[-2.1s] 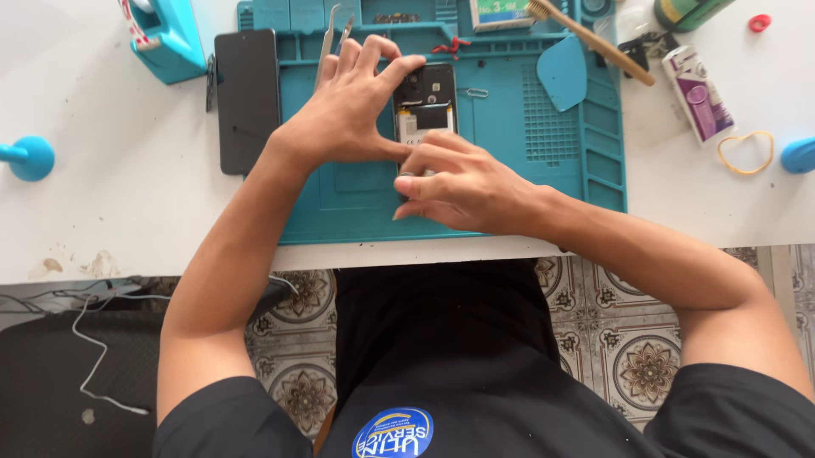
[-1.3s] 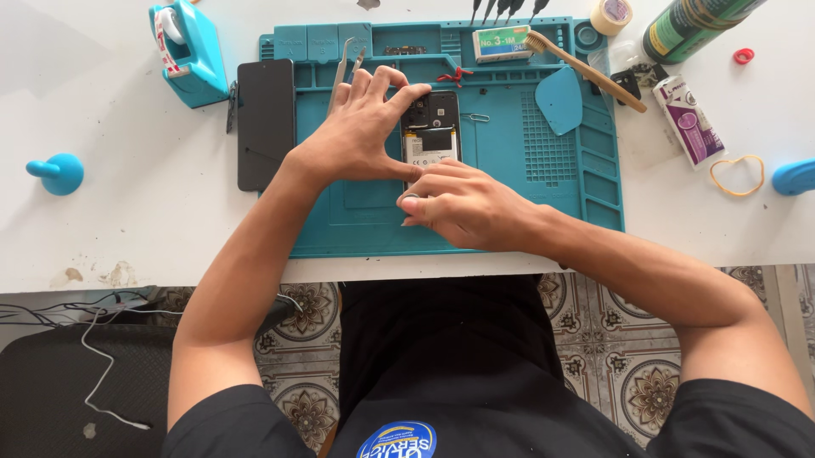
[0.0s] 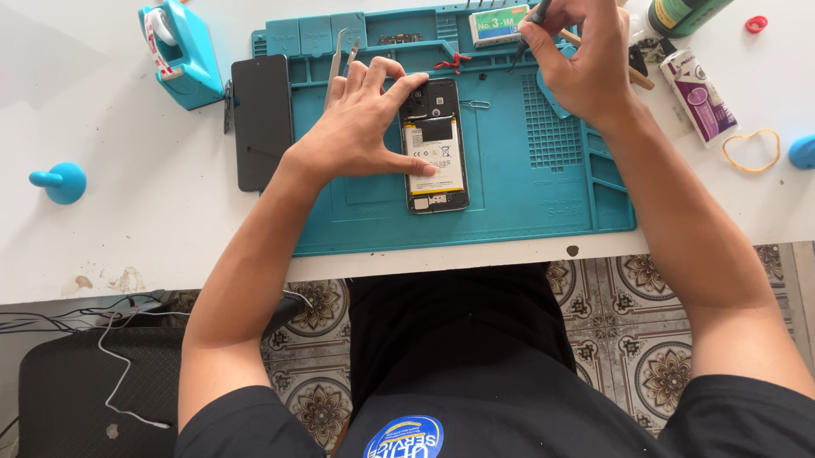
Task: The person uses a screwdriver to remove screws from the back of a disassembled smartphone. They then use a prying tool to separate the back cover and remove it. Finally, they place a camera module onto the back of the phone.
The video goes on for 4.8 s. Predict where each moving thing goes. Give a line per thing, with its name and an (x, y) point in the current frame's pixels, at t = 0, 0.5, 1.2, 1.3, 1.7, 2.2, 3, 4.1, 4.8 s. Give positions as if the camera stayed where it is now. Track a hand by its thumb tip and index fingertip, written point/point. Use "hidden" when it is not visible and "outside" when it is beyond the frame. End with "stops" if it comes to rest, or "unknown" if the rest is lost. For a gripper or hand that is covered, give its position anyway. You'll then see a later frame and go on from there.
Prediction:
dark gray precision screwdriver: (535, 20) (533, 27) (489, 64) (488, 58) (495, 56) (488, 68) (502, 55) (502, 59) (480, 73)
left hand: (430, 186)/(419, 81) (430, 190)/(420, 84) (453, 158)/(449, 119) (450, 155)/(448, 128) (449, 142)/(451, 133) (377, 102)/(366, 101) (454, 139)/(450, 112) (455, 126)/(447, 121) (458, 141)/(449, 127)
right hand: (524, 20)/(547, 12) (524, 28)/(547, 8) (484, 65)/(517, 22) (480, 65)/(511, 22) (487, 61)/(520, 18) (474, 72)/(505, 24) (486, 60)/(532, 19) (482, 72)/(537, 35) (468, 92)/(501, 36)

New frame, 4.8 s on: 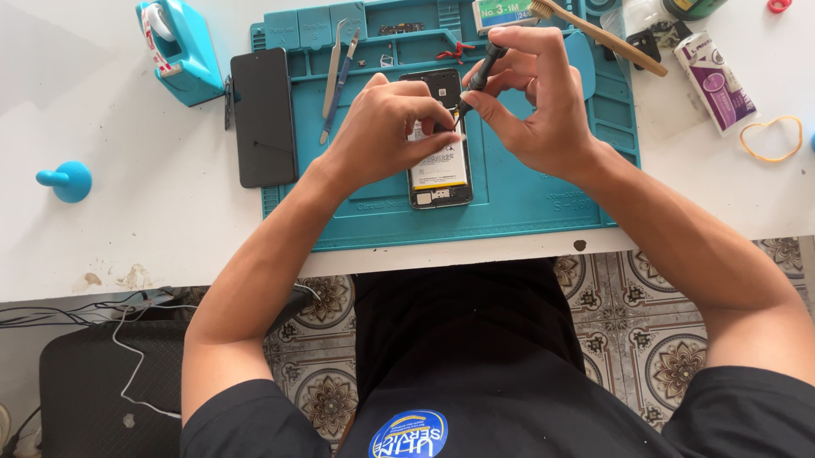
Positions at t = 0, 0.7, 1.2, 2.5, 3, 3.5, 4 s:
dark gray precision screwdriver: (479, 80) (472, 108) (464, 141) (475, 178) (481, 187) (473, 182) (470, 174)
left hand: (459, 146)/(451, 131) (459, 212)/(465, 97) (450, 223)/(451, 130) (367, 94)/(379, 87) (393, 116)/(391, 113) (398, 72)/(388, 80) (433, 99)/(423, 102)
right hand: (467, 98)/(498, 44) (468, 131)/(480, 88) (459, 154)/(467, 111) (487, 196)/(487, 180) (502, 200)/(492, 180) (483, 196)/(483, 173) (488, 191)/(485, 168)

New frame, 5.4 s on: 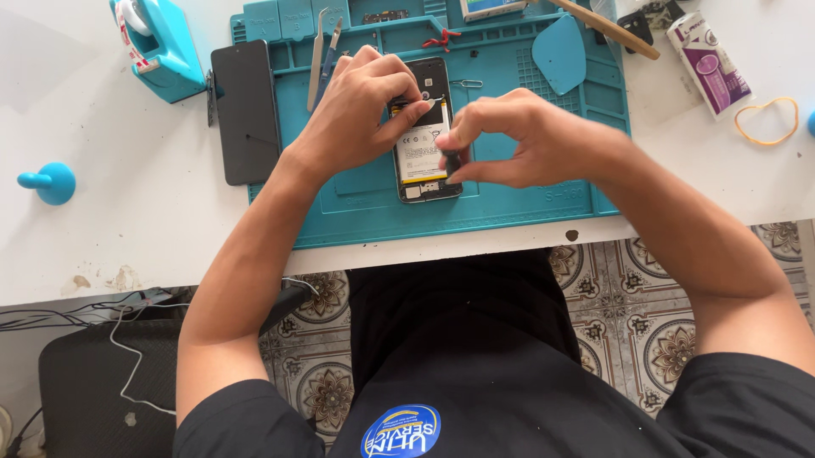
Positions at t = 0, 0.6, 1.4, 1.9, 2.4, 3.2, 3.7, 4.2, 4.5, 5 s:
dark gray precision screwdriver: (451, 160) (469, 80) (469, 88) (467, 84) (471, 82) (476, 82) (457, 107) (423, 143) (427, 147) (419, 165)
left hand: (429, 112)/(413, 109) (419, 84)/(411, 97) (415, 74)/(417, 95) (413, 76)/(413, 96) (412, 74)/(413, 91) (422, 83)/(419, 100) (428, 95)/(433, 107) (413, 96)/(412, 85) stops
right hand: (460, 182)/(446, 151) (459, 89)/(501, 74) (472, 96)/(516, 95) (471, 91)/(512, 93) (480, 87)/(524, 81) (479, 87)/(520, 77) (455, 124)/(472, 64) (426, 161)/(422, 117) (431, 165)/(425, 125) (425, 183)/(413, 149)

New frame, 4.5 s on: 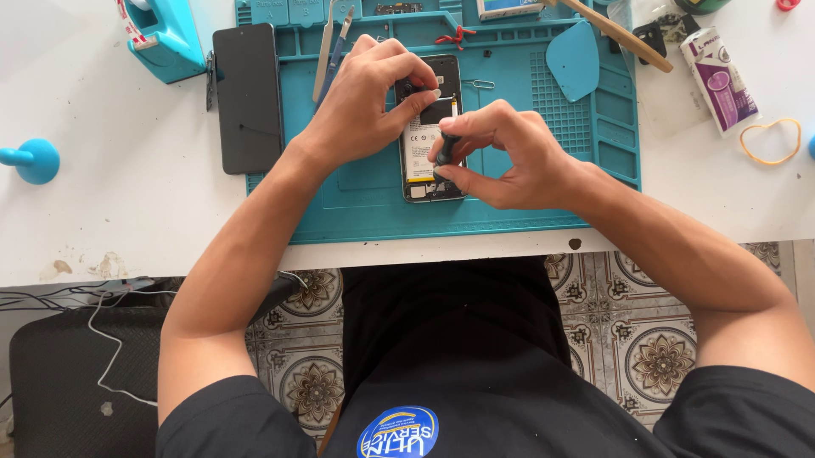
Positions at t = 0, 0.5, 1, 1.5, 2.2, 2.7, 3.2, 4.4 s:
dark gray precision screwdriver: (444, 151) (436, 170) (433, 188) (427, 185) (427, 183) (425, 185) (432, 177) (457, 106)
left hand: (432, 98)/(429, 87) (432, 99)/(429, 88) (408, 186)/(443, 128) (415, 218)/(458, 135) (358, 59)/(359, 48) (365, 90)/(352, 84) (363, 89)/(353, 84) (388, 53)/(368, 78)
right hand: (446, 171)/(446, 129) (439, 189)/(432, 154) (446, 204)/(429, 183) (444, 202)/(430, 175) (445, 201)/(431, 170) (435, 202)/(430, 174) (433, 198)/(435, 168) (453, 131)/(465, 71)

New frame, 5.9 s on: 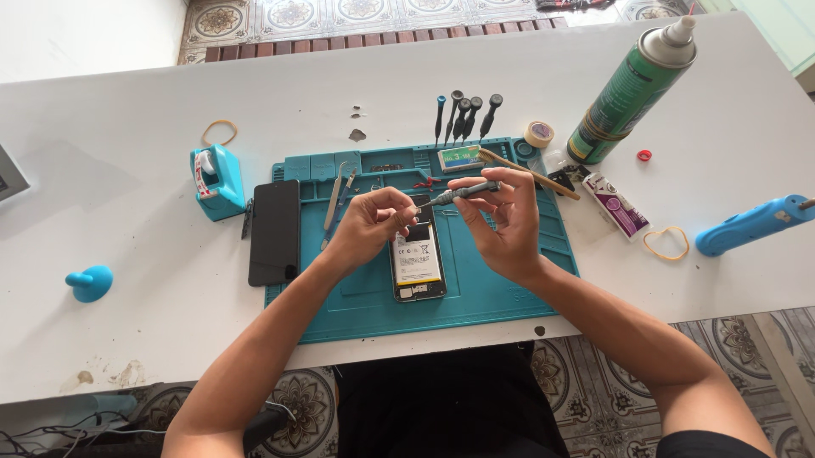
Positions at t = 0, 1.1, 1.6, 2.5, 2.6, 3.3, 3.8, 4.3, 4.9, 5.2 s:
dark gray precision screwdriver: (461, 193) (461, 196) (460, 196) (460, 196) (459, 198) (425, 231) (424, 235) (422, 237) (415, 243) (423, 243)
left hand: (413, 216)/(414, 216) (411, 208)/(412, 213) (412, 207)/(410, 213) (420, 218)/(415, 221) (424, 227)/(418, 223) (425, 263)/(421, 252) (419, 265)/(413, 244) (418, 265)/(413, 243) (423, 274)/(418, 242) (426, 268)/(426, 244)
right hand: (462, 204)/(485, 177) (460, 205)/(482, 186) (459, 205)/(481, 186) (458, 204)/(479, 180) (455, 207)/(472, 177) (421, 235)/(423, 207) (420, 236)/(427, 214) (418, 237)/(426, 216) (418, 256)/(412, 235) (419, 245)/(426, 234)

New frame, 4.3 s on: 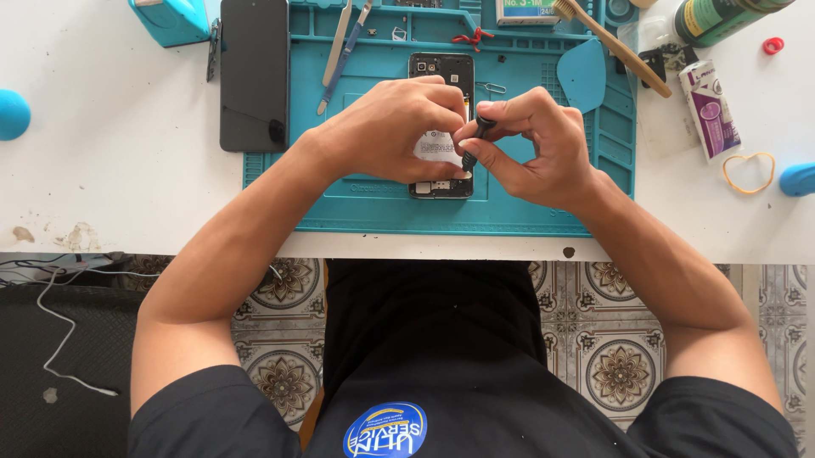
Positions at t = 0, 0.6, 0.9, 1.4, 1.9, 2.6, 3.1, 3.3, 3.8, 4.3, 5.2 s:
opened smartphone with exposed battery: (441, 130) (441, 130) (441, 130) (441, 130) (441, 130) (441, 130) (441, 130) (441, 130) (441, 130) (441, 130) (448, 102)
dark gray precision screwdriver: (475, 144) (468, 154) (478, 154) (478, 156) (479, 155) (477, 158) (482, 149) (483, 143) (479, 127) (491, 102) hidden
left hand: (457, 177)/(455, 146) (465, 192)/(464, 146) (472, 187)/(477, 153) (465, 164)/(469, 142) (473, 199)/(477, 145) (471, 206)/(489, 157) (475, 174)/(478, 153) (476, 176)/(487, 137) (473, 154)/(480, 124) (458, 137)/(477, 93) (458, 89)/outside
right hand: (467, 142)/(488, 115) (467, 171)/(469, 143) (471, 156)/(487, 144) (479, 147)/(496, 142) (477, 142)/(494, 138) (476, 152)/(494, 144) (482, 142)/(502, 139) (480, 138)/(501, 137) (475, 123)/(494, 113) (497, 77)/(512, 75) (462, 106)/(487, 107)

